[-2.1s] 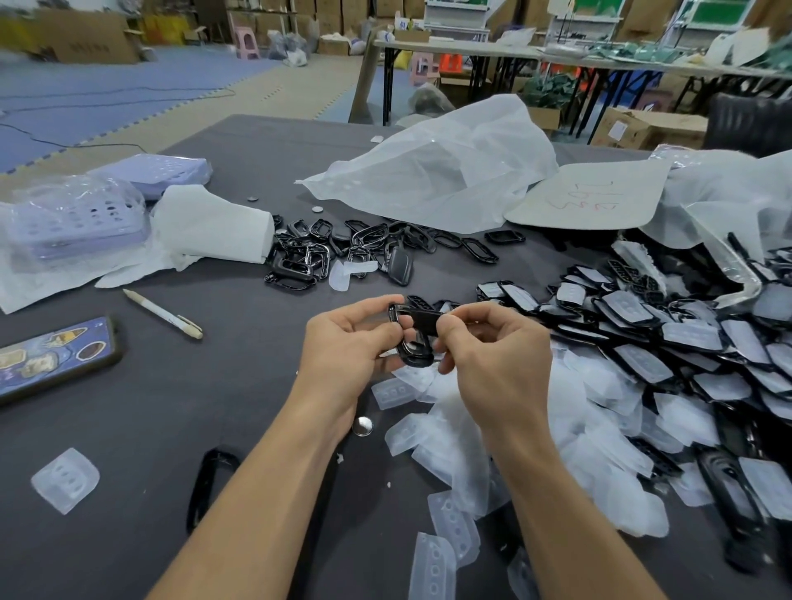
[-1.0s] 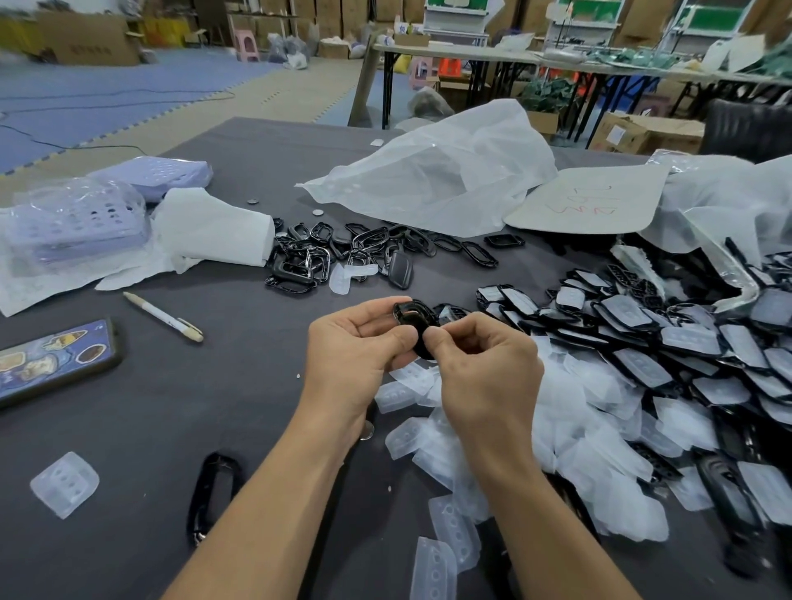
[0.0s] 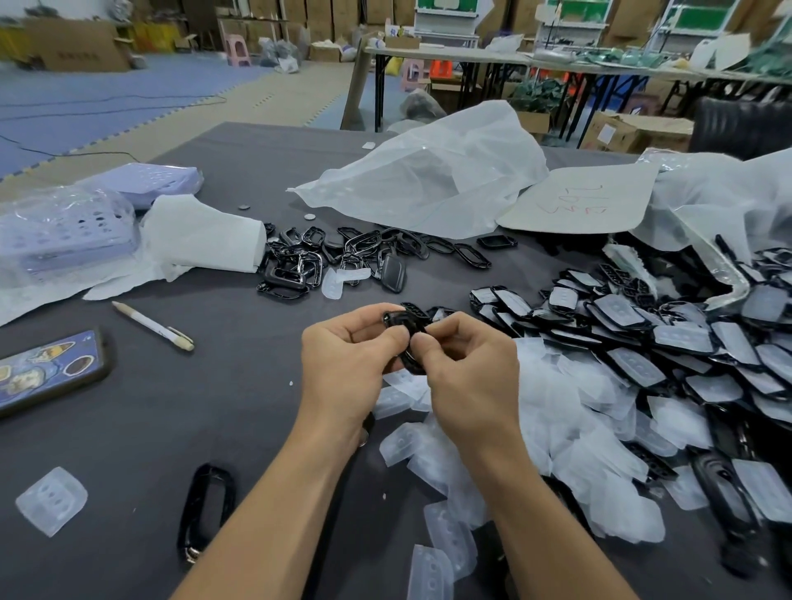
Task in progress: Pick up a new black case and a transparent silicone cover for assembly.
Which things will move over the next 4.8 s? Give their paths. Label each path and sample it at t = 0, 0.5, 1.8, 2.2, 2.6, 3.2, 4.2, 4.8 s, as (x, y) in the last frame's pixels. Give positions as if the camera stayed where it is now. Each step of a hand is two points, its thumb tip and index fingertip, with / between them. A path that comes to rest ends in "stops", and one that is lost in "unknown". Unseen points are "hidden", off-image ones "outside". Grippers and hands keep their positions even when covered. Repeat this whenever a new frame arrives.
glossy black key case frame: (411, 338) (403, 349) (393, 336) (340, 320) (343, 326) (384, 341) (409, 348) (425, 359)
transparent silicone cover: hidden hidden hidden hidden hidden (411, 326) (412, 367) (425, 360)
left hand: (407, 331)/(412, 315) (403, 336)/(407, 320) (396, 327)/(410, 331) (333, 313)/(347, 308) (336, 320)/(347, 307) (381, 338)/(395, 324) (414, 339)/(419, 326) (412, 338)/(445, 328)
right hand: (414, 336)/(416, 347) (401, 353)/(408, 355) (411, 339)/(405, 332) (428, 340)/(410, 326) (406, 370)/(400, 367) (423, 351)/(416, 334) (410, 347)/(418, 346) (428, 336)/(435, 340)

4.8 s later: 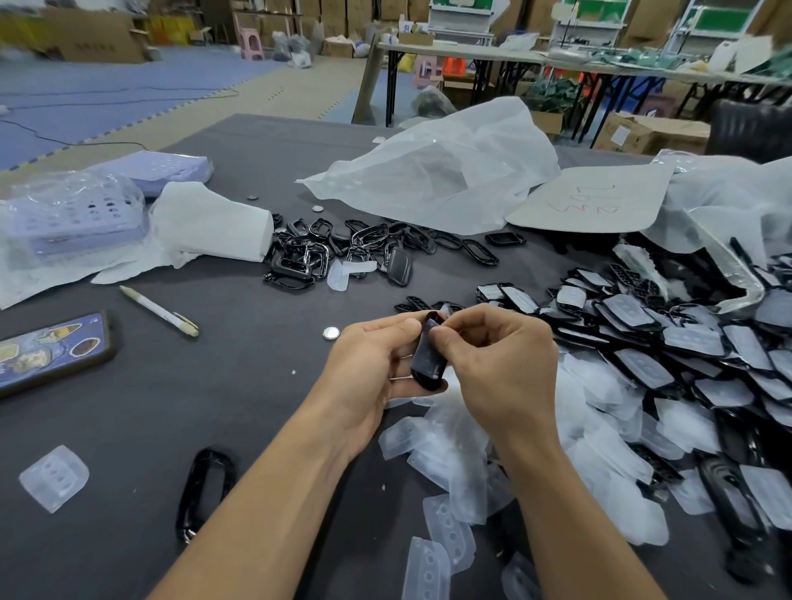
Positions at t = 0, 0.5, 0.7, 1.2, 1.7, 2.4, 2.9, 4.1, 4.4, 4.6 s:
glossy black key case frame: (428, 353) (429, 344) (429, 343) (428, 356) (432, 356) (432, 346) (427, 338) (420, 324) (422, 320) (426, 320)
transparent silicone cover: (428, 354) (429, 341) (429, 341) (428, 355) (431, 354) (432, 346) (427, 338) (417, 324) (419, 320) (423, 319)
left hand: (415, 331)/(449, 322) (433, 353)/(445, 318) (433, 354)/(449, 326) (425, 343)/(438, 332) (425, 340)/(434, 325) (410, 345)/(429, 322) (410, 335)/(421, 327) (397, 330)/(401, 317) (397, 323)/(398, 312) (400, 323)/(402, 309)
right hand: (431, 330)/(438, 334) (453, 322)/(454, 328) (442, 327)/(446, 329) (436, 338)/(437, 339) (436, 335)/(435, 344) (436, 334)/(426, 331) (435, 332)/(428, 321) (476, 325)/(466, 313) (442, 318)/(446, 327) (443, 315)/(456, 324)

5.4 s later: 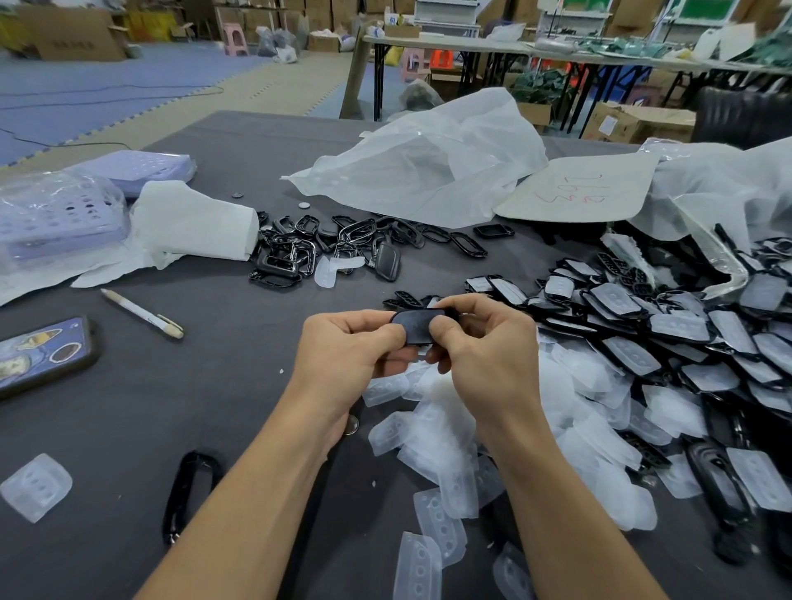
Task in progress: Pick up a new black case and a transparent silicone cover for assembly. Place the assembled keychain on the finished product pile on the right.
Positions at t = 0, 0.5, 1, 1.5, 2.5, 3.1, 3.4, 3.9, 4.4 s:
glossy black key case frame: (422, 327) (415, 330) (417, 327) (416, 320) (417, 328) (419, 328) (412, 332) (471, 334) hidden
transparent silicone cover: (420, 327) (412, 330) (414, 327) (413, 320) (415, 328) (416, 328) (411, 332) (469, 334) hidden
left hand: (402, 335)/(413, 325) (391, 342)/(407, 323) (395, 337)/(403, 327) (392, 325)/(408, 327) (398, 330)/(410, 327) (382, 340)/(414, 326) (391, 336)/(406, 330) (399, 323)/(412, 326) (228, 394)/(277, 357)
right hand: (435, 321)/(430, 312) (421, 327)/(421, 320) (428, 323)/(425, 315) (438, 312)/(440, 304) (431, 327)/(443, 318) (434, 319)/(438, 318) (429, 323)/(431, 320) (470, 357)/(458, 318) (514, 327)/(491, 304)

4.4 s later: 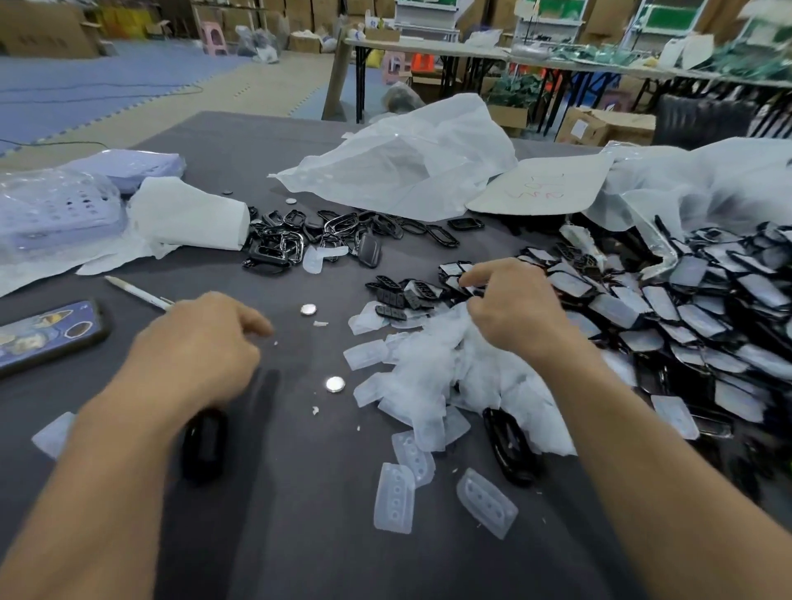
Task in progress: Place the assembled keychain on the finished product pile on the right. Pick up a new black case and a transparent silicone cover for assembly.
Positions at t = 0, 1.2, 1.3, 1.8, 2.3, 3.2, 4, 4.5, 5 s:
glossy black key case frame: (204, 443) (343, 318) (343, 314) (341, 295) (363, 307) (359, 319) (352, 313) (306, 294) (309, 297)
small black plastic insert: hidden (375, 311) (374, 308) (379, 294) (366, 297) (355, 305) (350, 301) hidden hidden
transparent silicone cover: (365, 355) (365, 355) (365, 355) (365, 355) (365, 355) (365, 355) (365, 355) (365, 355) (374, 337)
left hand: (232, 358)/(274, 329) (353, 306)/(358, 302) (350, 305)/(357, 304) (350, 310)/(341, 272) (375, 333)/(395, 306) (373, 318)/(374, 306) (352, 323)/(359, 294) (303, 297)/(319, 288) (307, 298)/(321, 292)
right hand: (479, 301)/(460, 283) (388, 315)/(380, 302) (383, 310)/(381, 303) (398, 282)/(388, 311) (384, 286)/(384, 317) (375, 301)/(374, 321) (366, 318)/(366, 320) (373, 324)/(357, 310) (381, 340)/(356, 333)

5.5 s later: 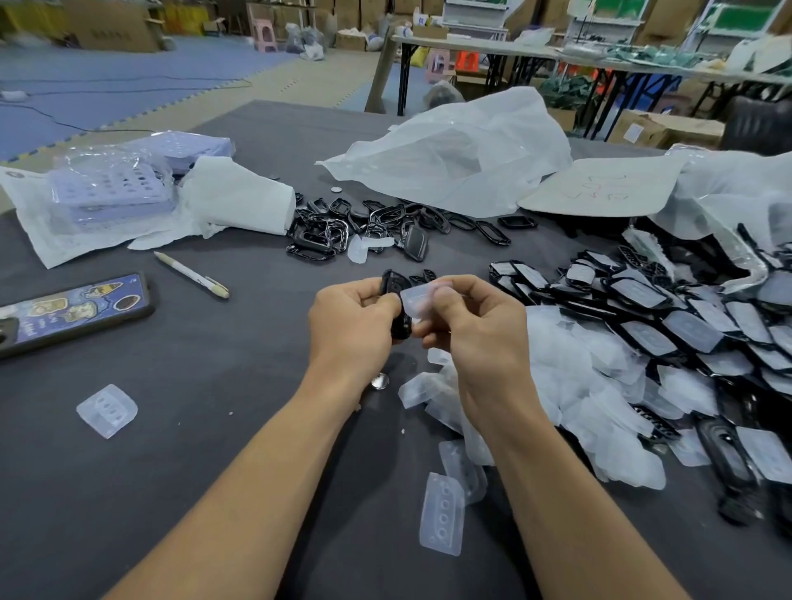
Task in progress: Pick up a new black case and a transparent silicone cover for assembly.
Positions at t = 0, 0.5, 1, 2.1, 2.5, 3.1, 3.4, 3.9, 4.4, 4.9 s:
glossy black key case frame: (396, 304) (407, 305) (401, 296) (437, 308) (438, 311) (438, 314) (434, 320) stops
transparent silicone cover: (420, 301) (444, 296) (416, 286) (437, 298) (438, 301) (437, 308) (434, 316) stops
left hand: (400, 300)/(416, 288) (402, 302)/(424, 289) (411, 295)/(427, 288) (437, 311)/(463, 298) (430, 307)/(461, 297) (425, 309)/(447, 291) (418, 301)/(431, 294) (420, 312)/(437, 297) (415, 307)/(420, 297) (414, 312)/(425, 306)
right hand: (434, 299)/(427, 297) (439, 312)/(423, 285) (417, 291)/(409, 272) (439, 286)/(444, 299) (434, 286)/(443, 303) (436, 296)/(446, 303) (429, 302)/(439, 306) (435, 305)/(437, 299) (428, 310)/(424, 302) (433, 316)/(424, 302)

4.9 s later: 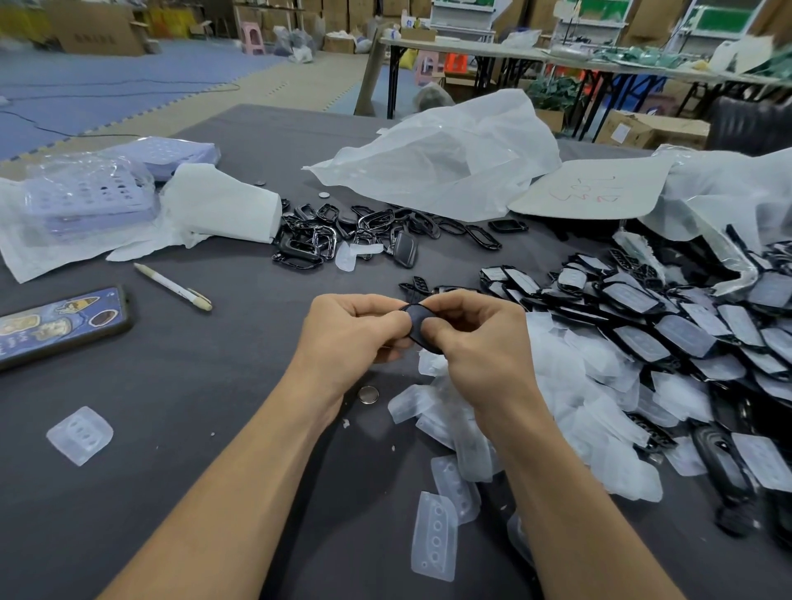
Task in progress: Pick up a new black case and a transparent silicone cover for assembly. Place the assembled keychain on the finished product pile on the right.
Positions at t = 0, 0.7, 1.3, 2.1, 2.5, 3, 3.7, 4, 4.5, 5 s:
glossy black key case frame: (422, 328) (430, 321) (428, 312) (424, 325) (427, 331) (521, 301) (662, 255) stops
transparent silicone cover: (422, 328) (427, 321) (426, 312) (424, 325) (425, 331) (519, 301) (662, 255) stops
small black plastic insert: hidden hidden hidden hidden hidden hidden (451, 306) (448, 312) (464, 296) (479, 295)
left hand: (404, 324)/(416, 317) (405, 327)/(425, 322) (402, 323)/(409, 315) (415, 317)/(421, 315) (411, 326)/(421, 322) (388, 311)/(398, 312) (367, 255)/(375, 254) (350, 268)/(371, 244) (381, 264)/(387, 246) (356, 243)/(363, 217)
right hand: (424, 327)/(414, 314) (439, 319)/(428, 291) (438, 312)/(434, 298) (431, 317)/(427, 314) (422, 352)/(410, 309) (565, 321)/(593, 255) (466, 311)/(456, 265) (460, 321)/(437, 296) (457, 299)/(459, 288) (473, 292)/(463, 294)

